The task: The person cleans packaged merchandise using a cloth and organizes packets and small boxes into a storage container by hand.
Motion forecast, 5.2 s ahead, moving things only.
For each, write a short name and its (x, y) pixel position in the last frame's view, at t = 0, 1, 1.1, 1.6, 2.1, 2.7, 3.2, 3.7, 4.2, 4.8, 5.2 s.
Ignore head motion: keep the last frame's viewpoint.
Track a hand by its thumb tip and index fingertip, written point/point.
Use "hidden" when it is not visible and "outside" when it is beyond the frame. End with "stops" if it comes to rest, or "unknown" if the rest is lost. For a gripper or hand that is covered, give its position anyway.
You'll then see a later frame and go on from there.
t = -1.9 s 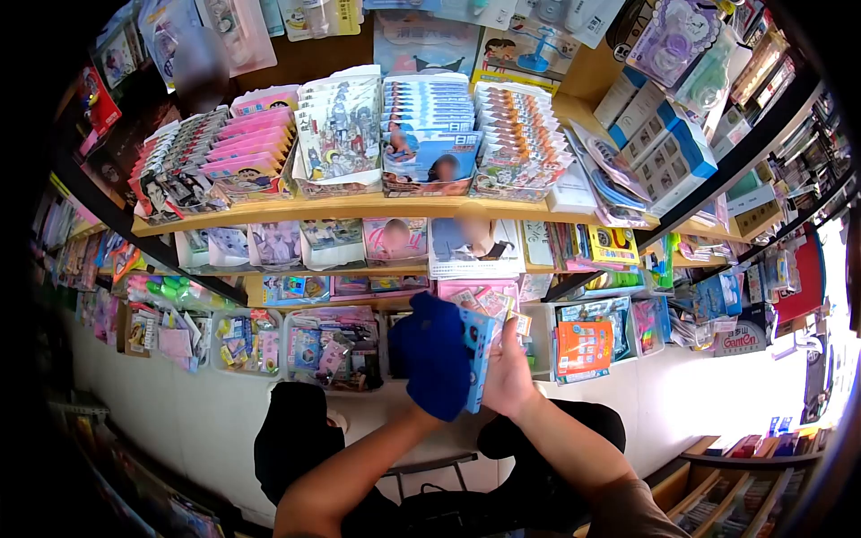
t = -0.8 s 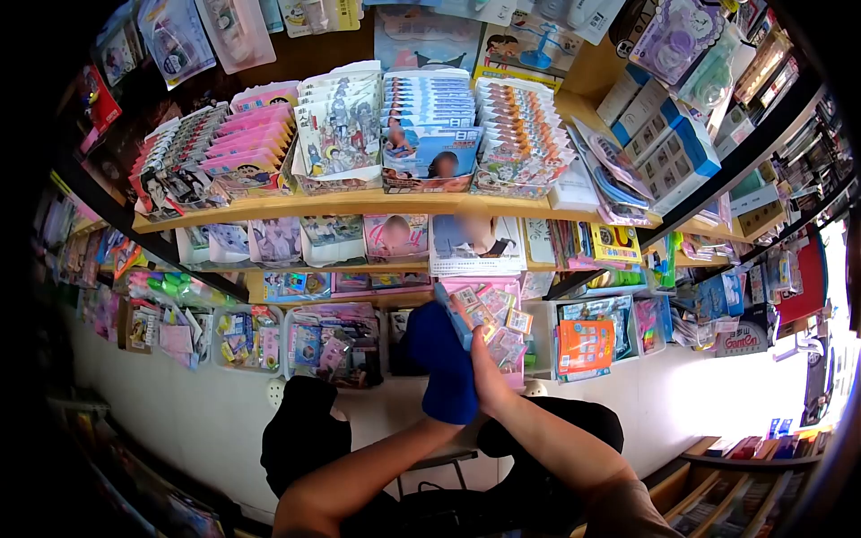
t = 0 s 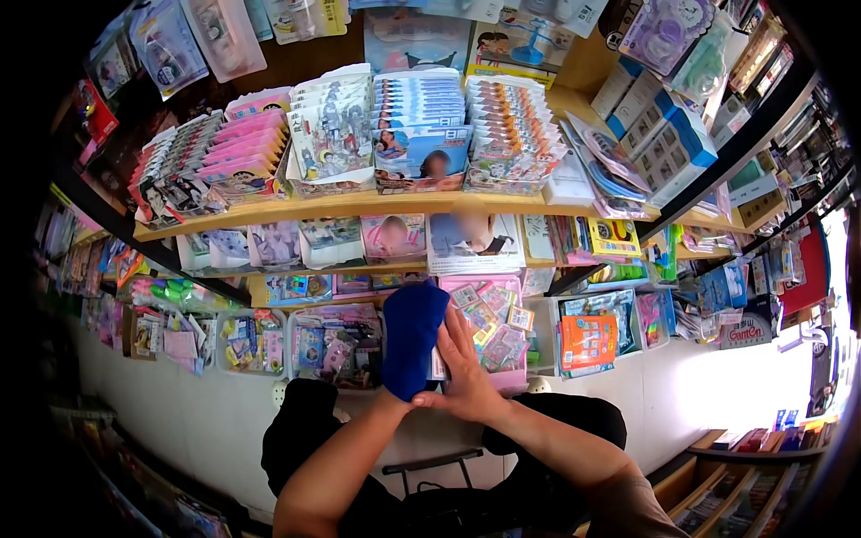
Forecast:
blue cleaning cloth: (412, 336) (409, 335) (409, 332) (438, 340) (448, 363) (469, 353) (449, 344) (467, 352) (449, 357) (365, 319) (398, 327)
flat blue magnet kit box: (436, 343) (420, 345) (424, 350) (497, 320) (472, 323) (504, 328) (490, 340) (484, 339) (479, 339) (428, 330) (510, 288)
left hand: (433, 331)/(433, 301) (439, 352)/(430, 325) (432, 344)/(425, 321) (476, 329)/(479, 306) (490, 368)/(466, 325) (500, 363)/(490, 320) (487, 353)/(474, 310) (490, 351)/(489, 326) (472, 342)/(462, 314) (381, 312)/(395, 288) (373, 297)/(414, 291)
right hand: (414, 394)/(438, 318) (415, 389)/(425, 322) (422, 390)/(425, 326) (517, 299)/(533, 280) (479, 308)/(452, 306) (516, 304)/(469, 299) (518, 301)/(462, 297) (505, 312)/(459, 308) (482, 323)/(476, 303) (452, 350)/(458, 328) (540, 303)/(532, 302)

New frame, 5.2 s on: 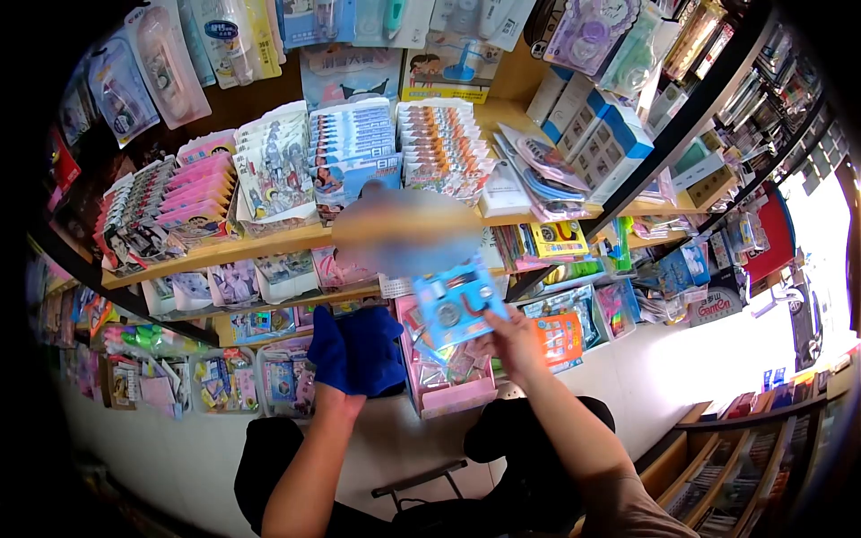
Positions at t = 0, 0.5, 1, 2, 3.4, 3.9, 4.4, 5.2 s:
blue cleaning cloth: (357, 351) (357, 365) (372, 368) (382, 366) (431, 453) (466, 442) (450, 463) (406, 469)
flat blue magnet kit box: (459, 301) (566, 239) (552, 240) stops
left hand: (330, 325)/(368, 315) (335, 329)/(387, 335) (352, 333)/(403, 343) (367, 336)/(410, 345) (394, 434)/(408, 429) (296, 498)/(350, 477) (401, 488)/(387, 454) (383, 466)/(391, 461)
right hand: (490, 312)/(482, 311) (589, 239)/(586, 255) (552, 274)/(549, 273) (519, 268)/(539, 265) (480, 438)/(464, 439) (542, 423)/(494, 431) (525, 451)/(465, 458) (642, 449)/(631, 443)

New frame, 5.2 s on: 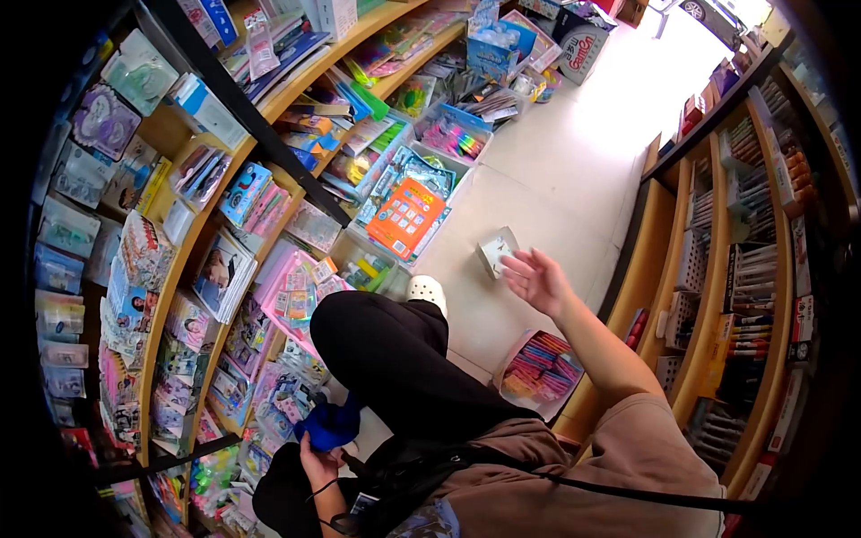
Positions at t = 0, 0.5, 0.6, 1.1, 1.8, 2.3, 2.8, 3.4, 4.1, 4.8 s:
blue cleaning cloth: (330, 422) (336, 430) (335, 429) (341, 425) (338, 425) (334, 426) (328, 430) (330, 427) (330, 416) (317, 408)
left hand: (303, 432)/(315, 424) (313, 433)/(326, 427) (316, 433)/(326, 427) (319, 426)/(322, 420) (319, 427)/(321, 423) (319, 428)/(322, 422) (313, 432)/(316, 423) (314, 430)/(321, 422) (318, 418)/(323, 412) (314, 412)/(319, 406)
right hand: (530, 253)/(511, 256) (533, 321)/(531, 327) (534, 339)/(533, 338) (509, 354)/(508, 347) (335, 383)/(335, 374) (357, 416)/(353, 399) (367, 404)/(364, 397) (360, 408)/(360, 401) (191, 192)/(203, 188) (183, 172)/(207, 154)

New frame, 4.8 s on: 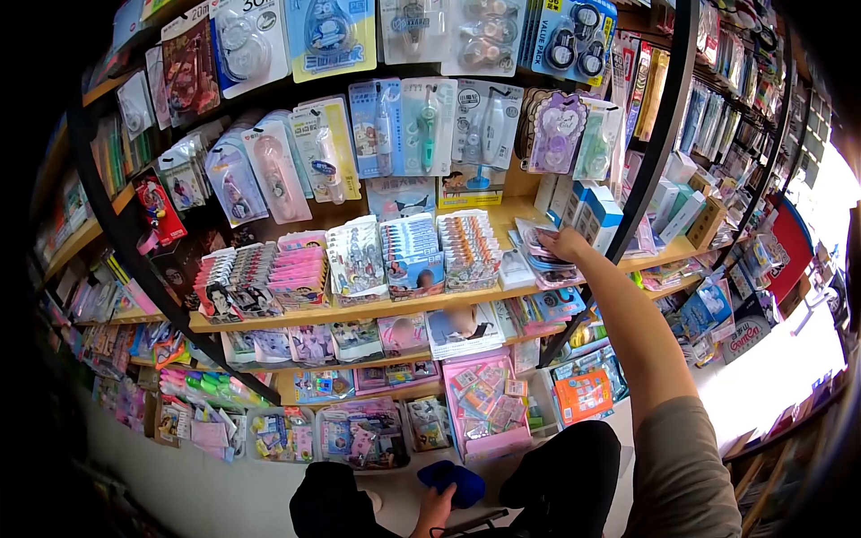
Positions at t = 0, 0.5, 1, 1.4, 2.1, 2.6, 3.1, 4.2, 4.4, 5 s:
blue cleaning cloth: (453, 482) (452, 484) (453, 483) (455, 482) (458, 482) (456, 507) hidden hidden hidden hidden
stack of plastic-wrapped packets: (546, 252) (542, 252) (539, 246) (550, 224) (486, 442) (449, 466) (450, 466) (444, 468) stops
small white card box: (515, 270) (515, 270) (515, 270) (515, 270) (515, 270) (515, 270) (525, 277) (462, 347) (460, 346) (533, 313)
left hand: (453, 483)/(450, 480) (452, 484)/(450, 481) (451, 484)/(452, 483) (454, 483)/(452, 480) (443, 480)/(456, 470) (437, 483)/(432, 469) (436, 481)/(432, 466) (430, 484)/(426, 471) stops
right hand: (537, 238)/(555, 244) (530, 237)/(540, 237) (530, 237)/(562, 247) (547, 223)/(573, 240) (497, 453)/(510, 435) (498, 339)/(522, 312) (521, 299)/(544, 282) (468, 382)/(487, 359) (466, 383)/(487, 359) (522, 345)/(552, 327)

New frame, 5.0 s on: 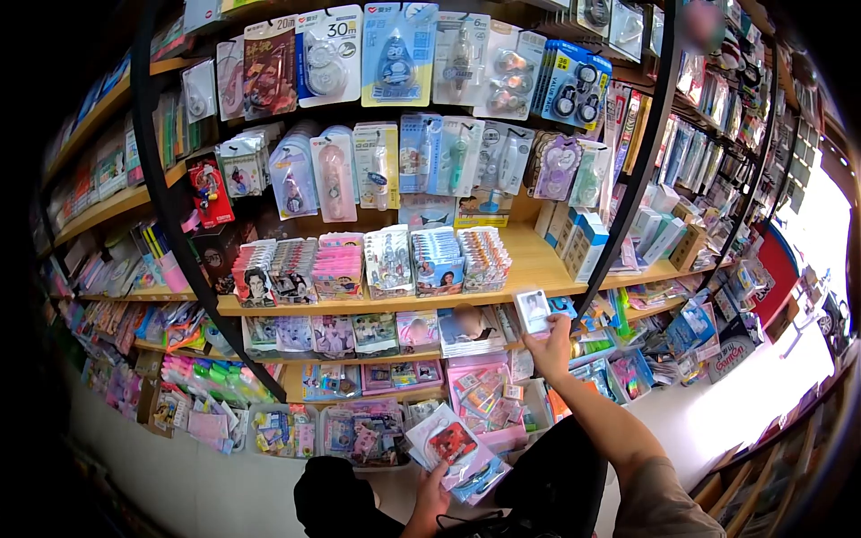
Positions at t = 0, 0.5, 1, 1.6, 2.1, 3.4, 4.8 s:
stack of plastic-wrapped packets: (456, 452) (454, 449) (457, 450) (447, 449) (446, 448) (471, 478) (463, 465)
small white card box: (534, 311) (528, 291) (475, 335) (451, 321) hidden hidden hidden
right hand: (525, 335)/(550, 320) (520, 309)/(545, 299) (471, 354)/(490, 338) (443, 326)/(465, 309) (459, 382)/(465, 377) (487, 485)/(473, 489) (522, 299)/(518, 308)

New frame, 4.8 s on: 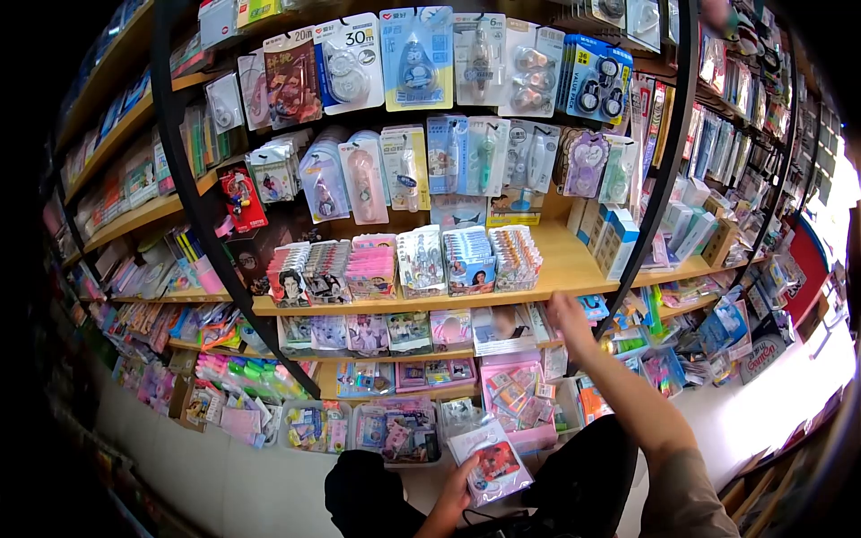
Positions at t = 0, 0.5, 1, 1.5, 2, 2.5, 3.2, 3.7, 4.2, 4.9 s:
stack of plastic-wrapped packets: (490, 463) (486, 459) (480, 459) (496, 466) (478, 470) (484, 472) (504, 479) (507, 481) (500, 475) (464, 468)
display box of pink and multicolored packets: hidden hidden outside outside outside (595, 534) (582, 520) (589, 514) (639, 501) (644, 329)
left hand: (477, 459)/(482, 451) (472, 459)/(477, 450) (465, 455)/(474, 448) (486, 453)/(494, 450) (473, 465)/(472, 459) (478, 467)/(483, 465) (499, 467)/(502, 465) (501, 468)/(504, 465) (485, 464)/(497, 459) (441, 465)/(454, 456)
right hand: (552, 298)/(548, 307) (528, 243)/(512, 251) (570, 270)/(551, 278) (667, 522)/(669, 519) outside (627, 516)/(623, 518) outside (611, 535)/(608, 532) (653, 531)/(649, 528) (683, 365)/(672, 367)

